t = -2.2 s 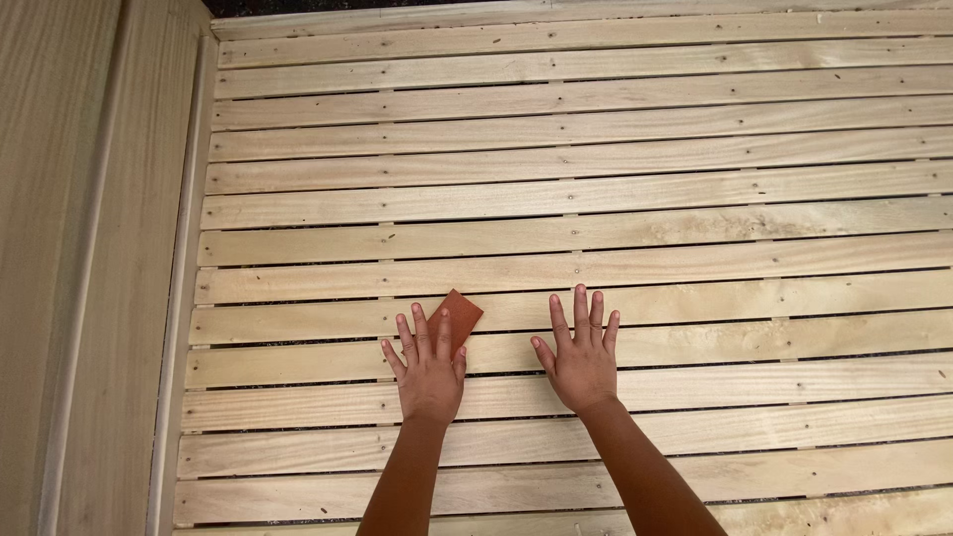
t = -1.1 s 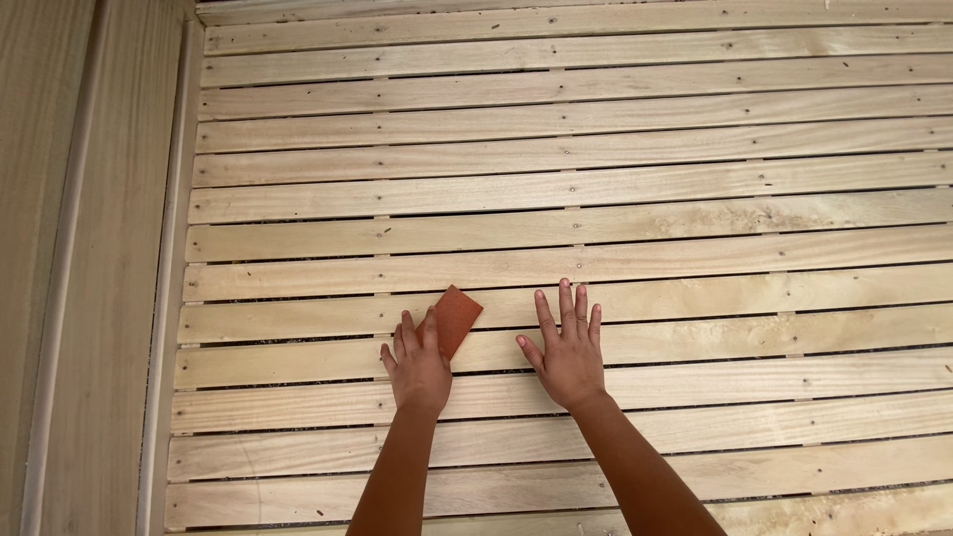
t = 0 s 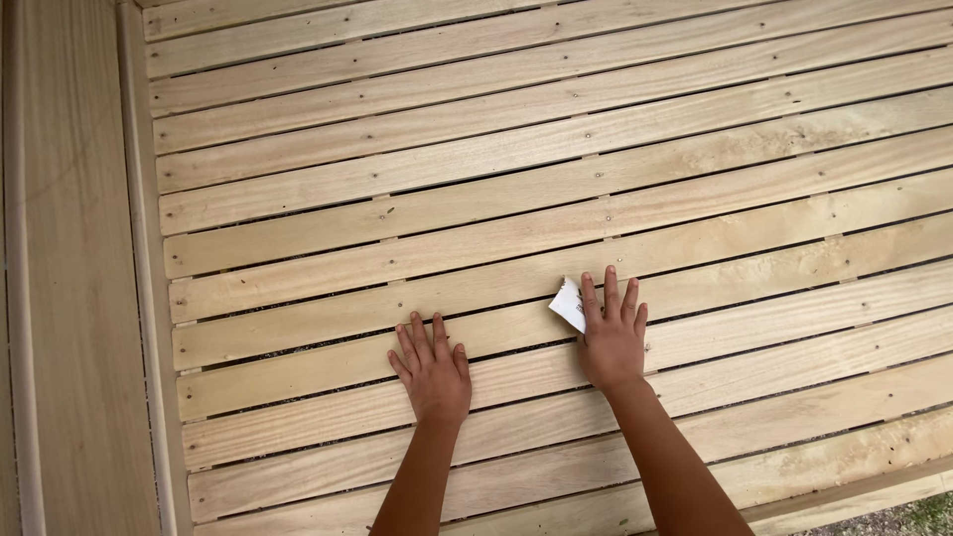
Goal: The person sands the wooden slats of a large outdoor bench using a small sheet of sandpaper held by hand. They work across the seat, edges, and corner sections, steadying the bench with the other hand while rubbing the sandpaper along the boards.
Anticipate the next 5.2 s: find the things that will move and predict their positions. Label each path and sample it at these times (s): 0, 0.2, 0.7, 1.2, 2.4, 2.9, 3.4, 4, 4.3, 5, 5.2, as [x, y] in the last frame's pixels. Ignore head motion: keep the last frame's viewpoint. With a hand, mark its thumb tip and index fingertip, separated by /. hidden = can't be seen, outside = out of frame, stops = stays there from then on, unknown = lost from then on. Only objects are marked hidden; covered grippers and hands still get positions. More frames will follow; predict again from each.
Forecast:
small sheet of sandpaper, red-brown with white backing: [590, 313] [516, 334] [666, 313] [613, 310] [533, 299] [654, 280] [714, 279] [590, 293] [736, 281] [739, 287] [635, 287]
left hand: [462, 334]/[433, 301] [462, 337]/[431, 303] [462, 344]/[430, 310] [457, 346]/[425, 312] [480, 313]/[454, 277] stops
right hand: [587, 330]/[585, 270] [486, 356]/[490, 303] [624, 280]/[667, 257] [583, 297]/[601, 264] [493, 297]/[504, 253] [618, 272]/[648, 235] [682, 256]/[714, 235] [555, 291]/[563, 255] [709, 256]/[744, 235] [709, 263]/[739, 244] [597, 278]/[625, 245]

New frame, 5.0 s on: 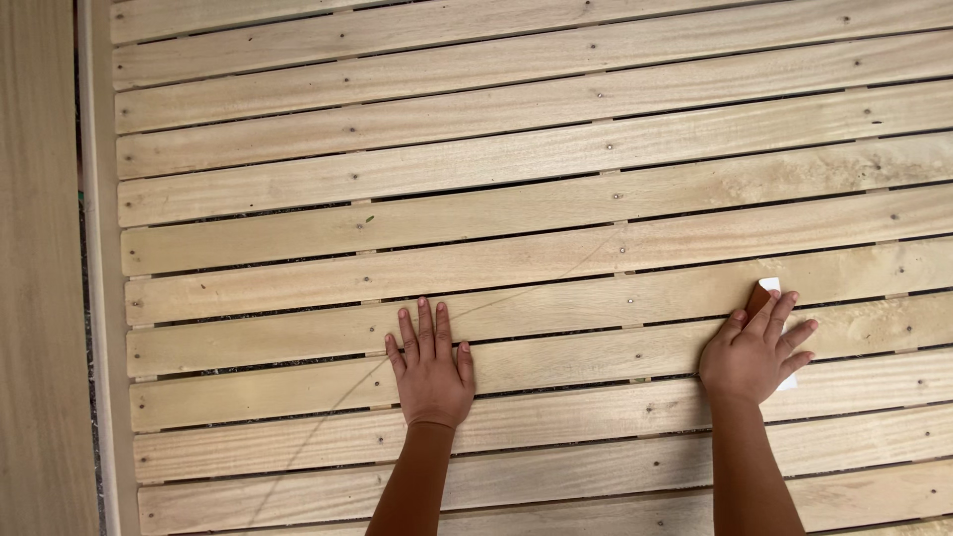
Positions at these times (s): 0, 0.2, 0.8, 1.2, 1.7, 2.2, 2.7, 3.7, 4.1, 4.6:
small sheet of sandpaper, red-brown with white backing: [768, 335] [646, 323] [624, 336] [419, 340] [496, 330] [652, 338] [518, 327] [637, 324] [465, 314] [457, 342]
left hand: [465, 335]/[439, 293] [466, 333]/[440, 290] [342, 351]/[309, 314] [341, 353]/[316, 313] [350, 354]/[321, 316] [350, 354]/[321, 316] [346, 355]/[318, 317] [350, 357]/[320, 318] stops
right hand: [737, 303]/[776, 283] [604, 307]/[641, 272] [585, 311]/[622, 280] [391, 352]/[393, 307] [458, 324]/[481, 280] [620, 304]/[663, 284] [480, 314]/[510, 281] [594, 307]/[629, 275] [420, 327]/[433, 282] [414, 344]/[432, 297]

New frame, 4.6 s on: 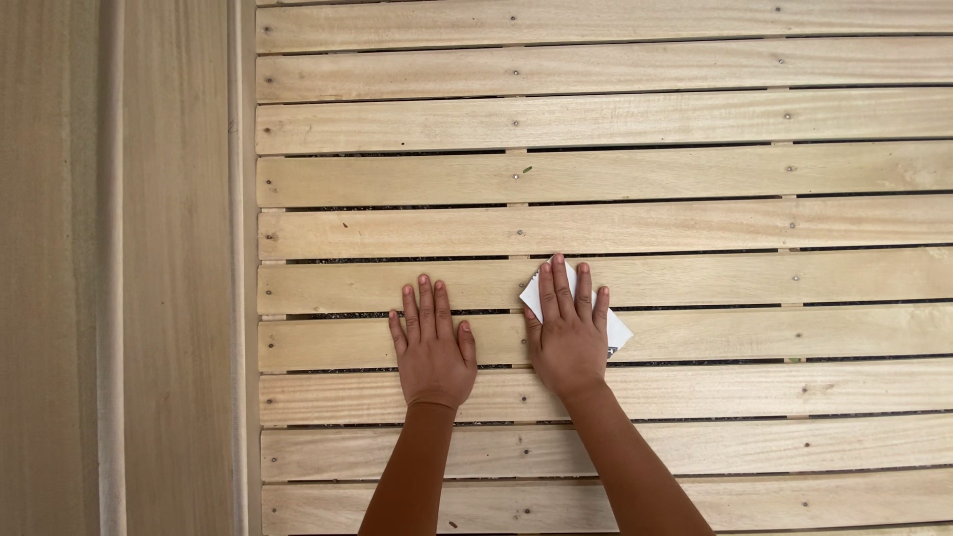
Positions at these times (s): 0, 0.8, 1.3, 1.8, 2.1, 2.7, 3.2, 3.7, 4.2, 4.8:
small sheet of sandpaper, red-brown with white backing: [575, 310] [583, 375] [578, 403] [581, 337] [594, 406] [583, 401] [589, 406] [589, 335] [599, 276] [606, 269]
left hand: [464, 319]/[436, 277] [464, 317]/[436, 275] [464, 313]/[436, 272] [466, 314]/[441, 272] [509, 348]/[483, 305] stops
right hand: [527, 309]/[549, 262] [533, 380]/[549, 327] [530, 407]/[539, 354] [527, 325]/[546, 274] [540, 387]/[562, 334] [529, 399]/[533, 340] [536, 405]/[540, 344] [536, 333]/[546, 276] [543, 258]/[562, 208] [550, 239]/[577, 192]

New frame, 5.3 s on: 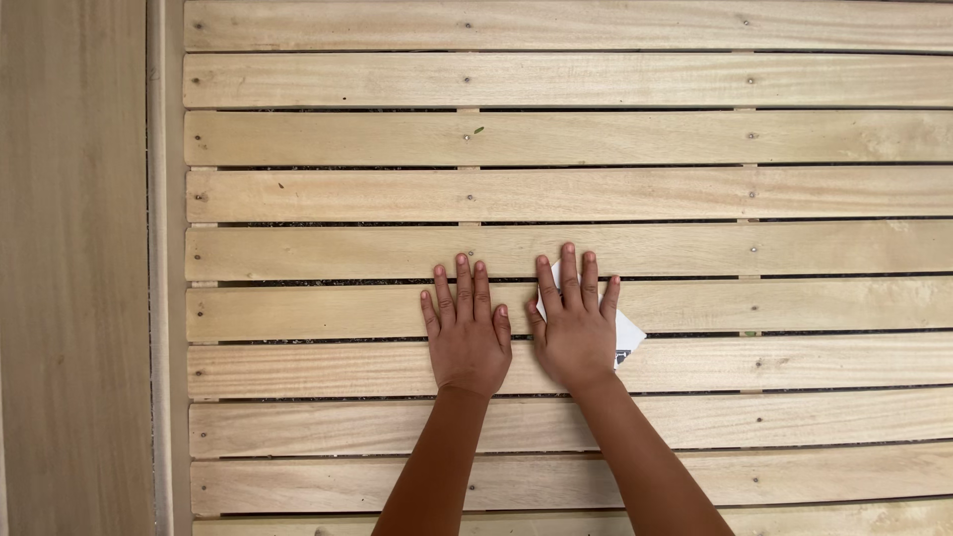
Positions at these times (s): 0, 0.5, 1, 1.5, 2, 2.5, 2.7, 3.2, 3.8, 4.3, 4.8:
small sheet of sandpaper, red-brown with white backing: [588, 316] [597, 390] [612, 349] [618, 255] [628, 277] [665, 353] [680, 242] [711, 293] [724, 315] [679, 385] [635, 345]
left hand: [503, 302]/[479, 256] [507, 301]/[484, 254] [504, 303]/[481, 257] [501, 300]/[478, 254] [535, 294]/[507, 250] [599, 284]/[578, 236] [603, 279]/[586, 230] [598, 276]/[581, 227] [595, 272]/[577, 222] [598, 282]/[578, 234] [553, 298]/[538, 253]
right hand: [529, 300]/[543, 251] [541, 384]/[551, 328] [555, 331]/[572, 280] [562, 221]/[590, 174] [572, 244]/[602, 194] [607, 332]/[621, 285] [619, 219]/[642, 170] [650, 267]/[673, 217] [662, 278]/[687, 230] [619, 373]/[631, 324] [581, 326]/[616, 280]

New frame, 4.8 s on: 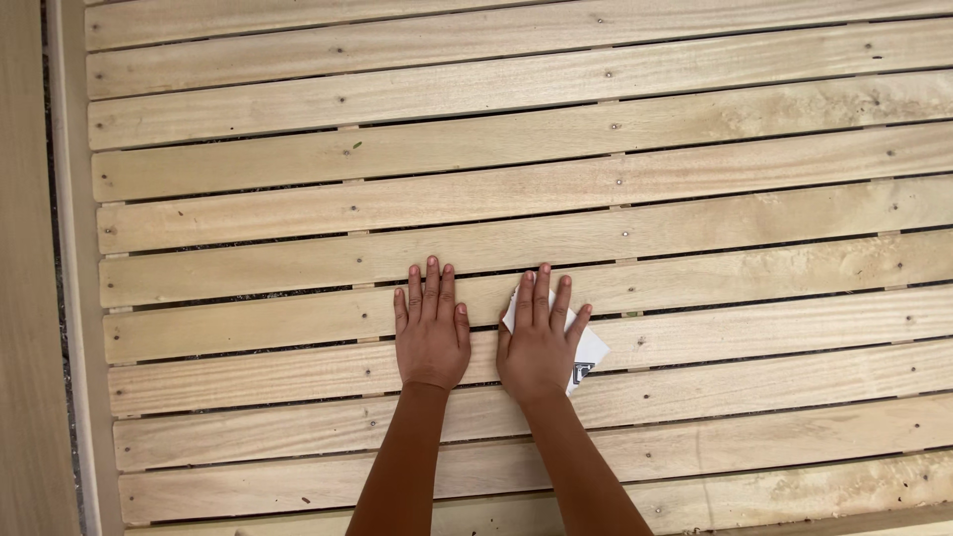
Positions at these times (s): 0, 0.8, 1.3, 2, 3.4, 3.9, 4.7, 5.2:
small sheet of sandpaper, red-brown with white backing: [552, 335] [455, 373] [480, 384] [447, 383] [442, 381] [609, 397] [524, 413] [713, 412]
left hand: [463, 297]/[448, 254] [381, 318]/[360, 274] [385, 322]/[368, 278] [383, 320]/[364, 275] [381, 324]/[364, 279] [379, 347]/[361, 301] [379, 377]/[353, 334] [376, 376]/[354, 333]
right hand: [500, 321]/[531, 274] [405, 372]/[417, 319] [436, 355]/[465, 307] [402, 369]/[423, 313] [401, 377]/[412, 322] [566, 357]/[608, 321] [475, 378]/[503, 331] [680, 362]/[720, 334]

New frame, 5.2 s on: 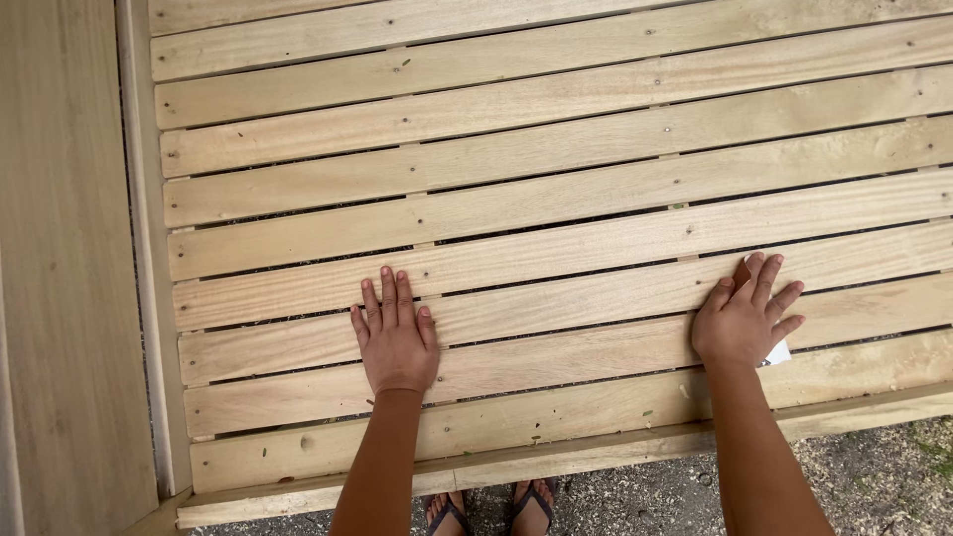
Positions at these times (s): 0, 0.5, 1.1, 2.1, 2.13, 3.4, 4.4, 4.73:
small sheet of sandpaper, red-brown with white backing: [758, 314] [552, 317] [488, 334] [718, 346] [718, 348] [625, 330] [679, 319] [548, 364]
left hand: [425, 301]/[400, 262] [422, 303]/[400, 264] [423, 306]/[400, 265] [413, 327]/[394, 284] [413, 328]/[394, 284] [412, 329]/[389, 287] [407, 328]/[374, 292] [424, 367]/[383, 336]
right hand: [722, 268]/[758, 240] [506, 307]/[520, 263] [439, 335]/[441, 285] [690, 301]/[730, 273] [679, 303]/[721, 274] [586, 307]/[610, 268] [629, 288]/[658, 245] [520, 411]/[483, 381]

